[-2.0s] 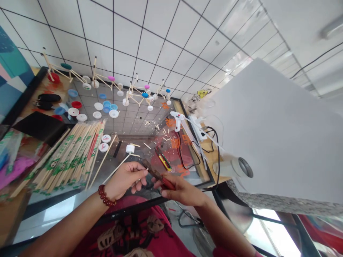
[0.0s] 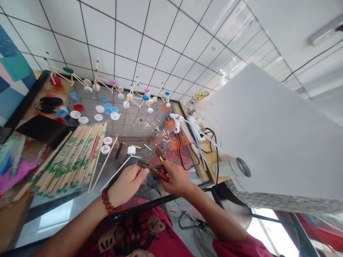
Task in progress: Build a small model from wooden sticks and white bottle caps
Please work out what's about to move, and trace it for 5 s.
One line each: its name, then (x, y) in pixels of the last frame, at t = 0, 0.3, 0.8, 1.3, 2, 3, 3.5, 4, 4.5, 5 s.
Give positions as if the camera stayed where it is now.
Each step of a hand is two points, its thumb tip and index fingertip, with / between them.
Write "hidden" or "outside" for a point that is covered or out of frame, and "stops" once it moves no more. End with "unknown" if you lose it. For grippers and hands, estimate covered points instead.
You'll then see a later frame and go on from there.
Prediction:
red-handled pliers: (154, 170) (153, 168) (166, 144) (172, 149) (174, 154) stops
short wooden stick: hidden hidden hidden (141, 165) (146, 168) (145, 153) stops
left hand: (150, 169)/(144, 181) (145, 165)/(140, 179) (143, 157)/(143, 163) (145, 160)/(144, 160) (146, 165)/(148, 166) (134, 156)/(138, 145) (135, 157)/(139, 145) (135, 157)/(139, 145) (136, 158)/(140, 144) (137, 158)/(142, 144)
right hand: (162, 176)/(160, 172) (157, 175)/(156, 169) (165, 155)/(171, 152) (175, 151)/(178, 154) (145, 171)/(144, 174) (147, 158)/(144, 154) (146, 157)/(143, 153) (146, 156)/(144, 150) (146, 157)/(143, 151) (150, 154)/(142, 154)

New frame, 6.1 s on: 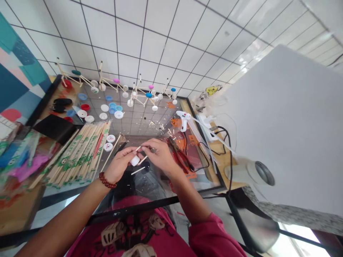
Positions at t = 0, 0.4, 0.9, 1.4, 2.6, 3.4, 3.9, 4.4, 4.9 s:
white bottle cap wheel with stick frame: (135, 160) (135, 163) (126, 157) (129, 157) (129, 160) (128, 161) (133, 160) stops
left hand: (139, 151)/(141, 152) (141, 154)/(142, 159) (132, 145)/(134, 147) (136, 149)/(137, 150) (137, 150)/(137, 153) (137, 150)/(136, 152) stops
right hand: (144, 147)/(140, 148) (144, 150)/(141, 153) (148, 151)/(147, 153) (135, 150)/(139, 149) (134, 156)/(138, 155) (138, 156)/(139, 157) (141, 154)/(142, 156) (142, 155)/(141, 155) (139, 155)/(139, 153)

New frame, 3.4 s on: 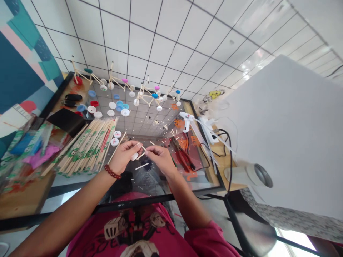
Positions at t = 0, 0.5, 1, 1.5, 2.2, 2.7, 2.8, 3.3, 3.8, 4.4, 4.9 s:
white bottle cap wheel with stick frame: (135, 156) (139, 155) (138, 155) (138, 155) (140, 156) (143, 157) (143, 157) (143, 155) (144, 155) stops
right hand: (144, 152)/(144, 153) (147, 150)/(147, 152) (147, 151)/(146, 151) (145, 151)/(145, 149) (144, 150)/(144, 146) (145, 149)/(147, 143) (144, 151)/(147, 144) (144, 150)/(143, 147) (145, 149)/(144, 148) (148, 148)/(146, 149) (149, 148)/(148, 149)

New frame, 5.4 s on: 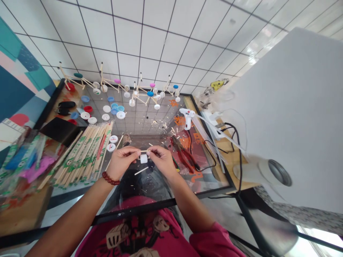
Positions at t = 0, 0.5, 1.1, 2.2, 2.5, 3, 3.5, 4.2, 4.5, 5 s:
white bottle cap wheel with stick frame: (144, 158) (143, 158) (147, 159) (139, 150) (139, 153) (141, 154) (137, 157) stops
short wooden stick: (144, 151) (143, 149) (145, 150) (142, 142) (139, 141) (143, 144) (139, 147) stops
left hand: (141, 153)/(141, 153) (141, 150)/(140, 151) (144, 153)/(143, 152) (145, 155)/(142, 143) (137, 148)/(144, 149) (141, 152)/(144, 148) (139, 151)/(138, 143) (137, 151)/(140, 145) (137, 152)/(142, 150) (140, 152)/(138, 143)
right hand: (147, 152)/(146, 153) (146, 153)/(146, 148) (148, 150)/(148, 152) (148, 151)/(146, 149) (147, 149)/(146, 145) (145, 150)/(146, 150) (141, 154)/(142, 152) (141, 152)/(140, 150) (140, 152)/(138, 151) (141, 151)/(142, 150)

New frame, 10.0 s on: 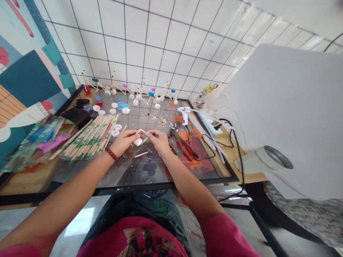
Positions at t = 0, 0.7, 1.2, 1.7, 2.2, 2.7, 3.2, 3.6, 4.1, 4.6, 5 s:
red-handled pliers: (184, 144) (181, 142) (176, 140) (164, 142) (147, 144) (144, 143) (141, 144) (141, 145) (139, 135) (138, 138) (137, 139)
white bottle cap wheel with stick frame: (138, 141) (132, 133) (127, 129) (127, 132) (129, 134) (129, 134) (128, 135) (128, 136) (124, 131) (122, 129) (120, 131)
short wooden stick: (144, 131) (145, 140) (145, 140) (145, 140) (145, 140) hidden hidden hidden hidden hidden hidden
left hand: (144, 136)/(143, 135) (138, 133)/(136, 126) (136, 130)/(131, 127) (139, 132)/(131, 131) (139, 133)/(130, 131) (139, 134)/(131, 132) (139, 135)/(130, 132) (140, 136)/(131, 132) (146, 138)/(142, 132) (137, 130)/(132, 128) (137, 132)/(130, 128)
right hand: (146, 131)/(146, 134) (181, 147)/(184, 146) (178, 142)/(183, 148) unknown

